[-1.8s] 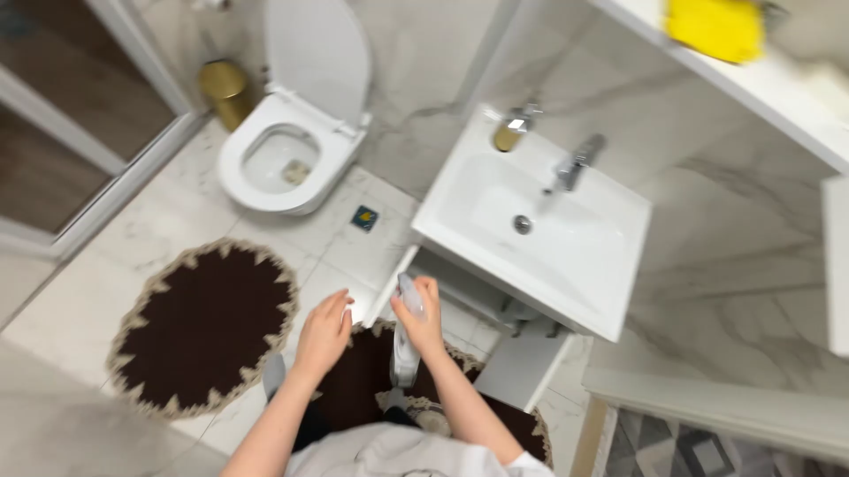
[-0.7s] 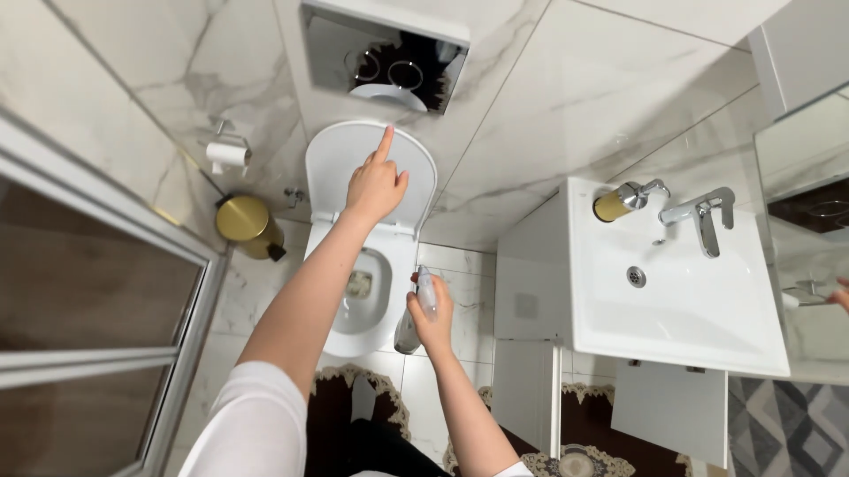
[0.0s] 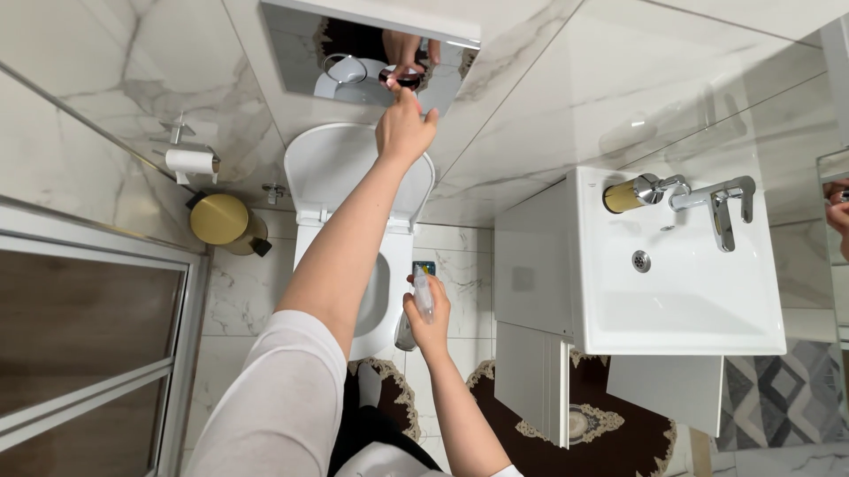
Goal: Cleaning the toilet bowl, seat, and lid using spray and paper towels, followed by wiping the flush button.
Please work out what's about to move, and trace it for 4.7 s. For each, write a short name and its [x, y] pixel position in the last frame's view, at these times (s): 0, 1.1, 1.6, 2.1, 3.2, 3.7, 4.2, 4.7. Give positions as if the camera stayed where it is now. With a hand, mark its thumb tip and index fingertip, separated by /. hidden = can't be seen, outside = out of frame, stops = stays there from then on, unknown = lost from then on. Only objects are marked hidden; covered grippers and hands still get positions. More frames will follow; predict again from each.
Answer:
spray bottle: [415, 310] [411, 323] [415, 335] [404, 340] [377, 373] [338, 333] [370, 356] [337, 351]
left hand: [431, 114]/[413, 108] [422, 93]/[383, 72] [394, 156]/[371, 105] [317, 305]/[314, 295] [302, 318]/[308, 316] [276, 325]/[283, 324] stops
right hand: [408, 297]/[411, 279] [408, 312]/[408, 293] [412, 315]/[412, 301] [393, 299]/[399, 298] [356, 322]/[361, 324] [316, 286]/[333, 293] [353, 301]/[366, 305] [330, 294]/[341, 289]

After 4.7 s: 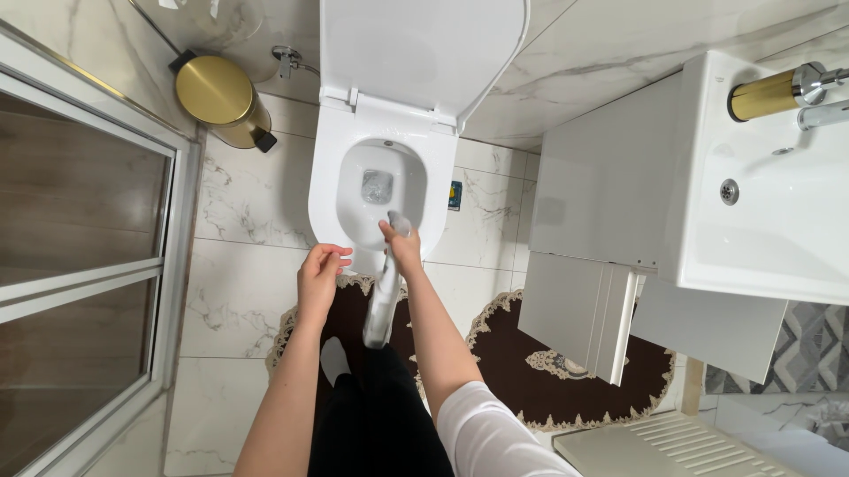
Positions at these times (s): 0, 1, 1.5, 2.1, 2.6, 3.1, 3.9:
spray bottle: [386, 284] [389, 286] [416, 303] [412, 274] [444, 313] [596, 439] [631, 277]
left hand: [334, 252]/[342, 253] [336, 258]/[344, 259] [335, 262]/[343, 263] [335, 267]/[343, 268] [402, 292]/[405, 294] [602, 429]/[633, 420] [661, 314]/[666, 300]
right hand: [379, 222]/[387, 216] [391, 222]/[396, 223] [403, 239]/[410, 251] [401, 216]/[408, 226] [428, 291]/[455, 265] [579, 419]/[612, 379] [635, 284]/[643, 274]

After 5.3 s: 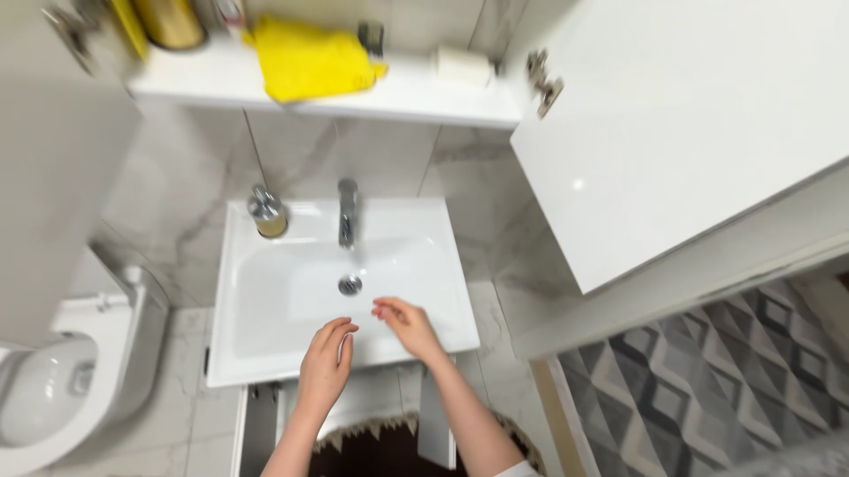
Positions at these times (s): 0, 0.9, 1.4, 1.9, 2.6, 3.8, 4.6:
paper towel roll: hidden hidden hidden outside [349, 237] outside outside
left hand: [349, 341]/[353, 333] [323, 132]/[329, 119] [291, 117]/[297, 108] [297, 95]/[300, 75] [374, 291]/[319, 200] outside/[316, 411] outside/[346, 433]
right hand: [383, 314]/[375, 307] outside unknown

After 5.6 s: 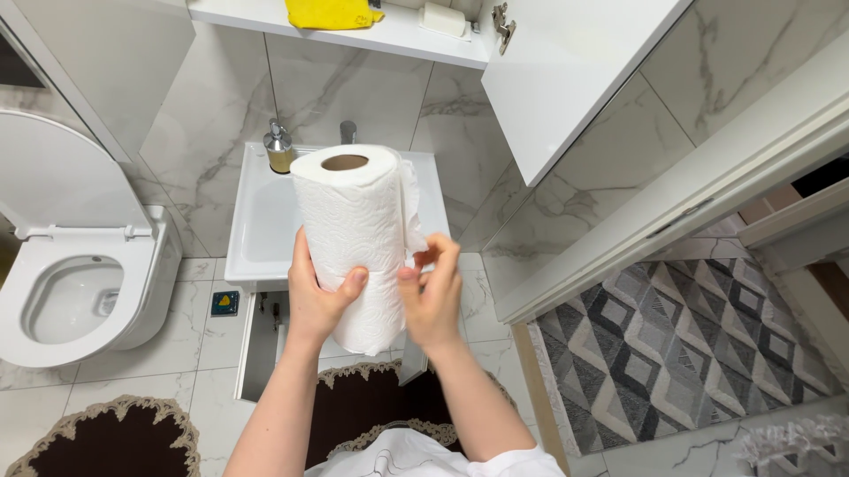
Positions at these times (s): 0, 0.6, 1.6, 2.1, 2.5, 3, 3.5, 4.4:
paper towel roll: [353, 246] [315, 250] [297, 305] [394, 266] [311, 274] [297, 294] [329, 287] [516, 271]
paper towel sheet: hidden [404, 251] [401, 235] [450, 202] [471, 221] [454, 231] [400, 263] [558, 287]
left hand: [365, 270]/[330, 219] [306, 265]/[290, 215] [250, 308]/[295, 282] [383, 267]/[374, 252] [287, 282]/[326, 245] [254, 294]/[300, 261] [282, 281]/[330, 256] [507, 310]/[499, 246]
right hand: [410, 264]/[423, 240] [427, 240]/[427, 257] [475, 168]/[473, 190] [477, 167]/[466, 172] [583, 152]/[568, 153] [530, 183]/[525, 187] [402, 251]/[413, 237] [573, 280]/[583, 261]

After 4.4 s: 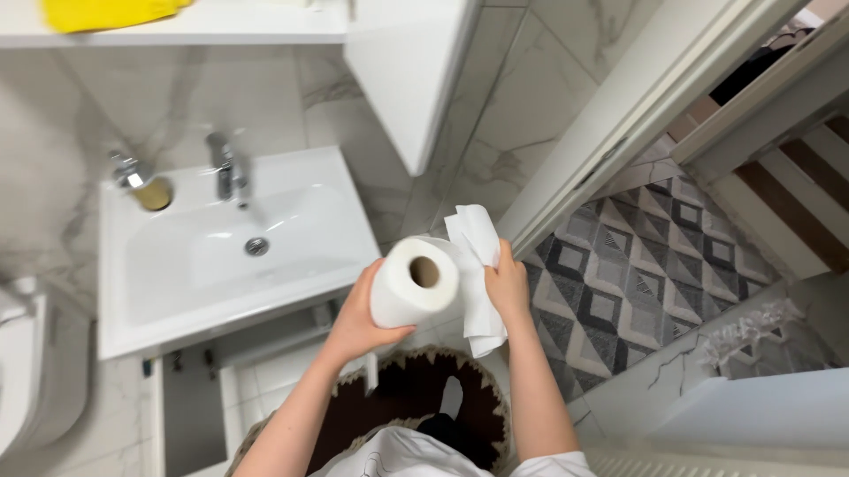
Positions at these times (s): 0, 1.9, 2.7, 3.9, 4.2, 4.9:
paper towel roll: [413, 282] [482, 66] outside outside outside outside
paper towel sheet: [476, 276] hidden [491, 199] [497, 24] [478, 21] [477, 208]
cardboard tube: hidden hidden [486, 162] outside outside [431, 186]
left hand: [411, 330]/[388, 259] [485, 114]/[436, 71] outside outside outside [445, 203]/[411, 188]

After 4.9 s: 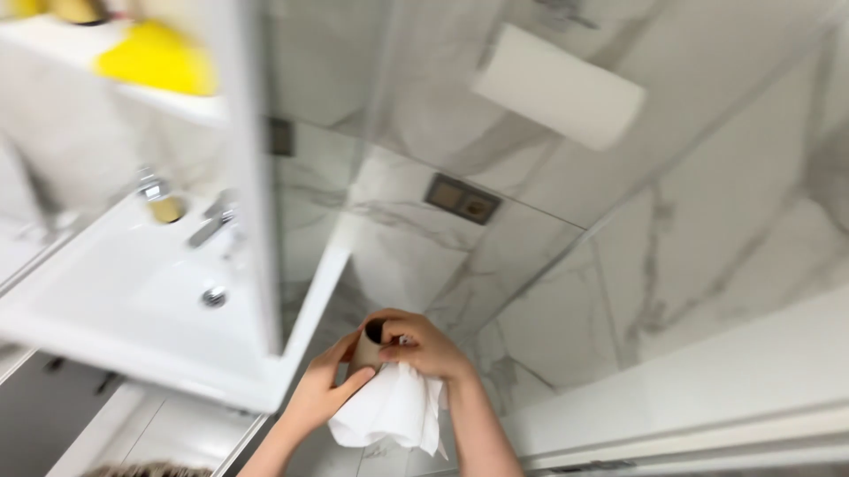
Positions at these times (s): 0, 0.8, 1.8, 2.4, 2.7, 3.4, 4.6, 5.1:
paper towel sheet: [389, 408] outside outside outside outside outside outside outside
cardboard tube: [370, 344] outside outside outside outside outside outside outside
left hand: [371, 373]/[358, 331] outside outside outside outside outside outside outside
right hand: [381, 357]/[395, 352] outside outside outside outside outside outside outside

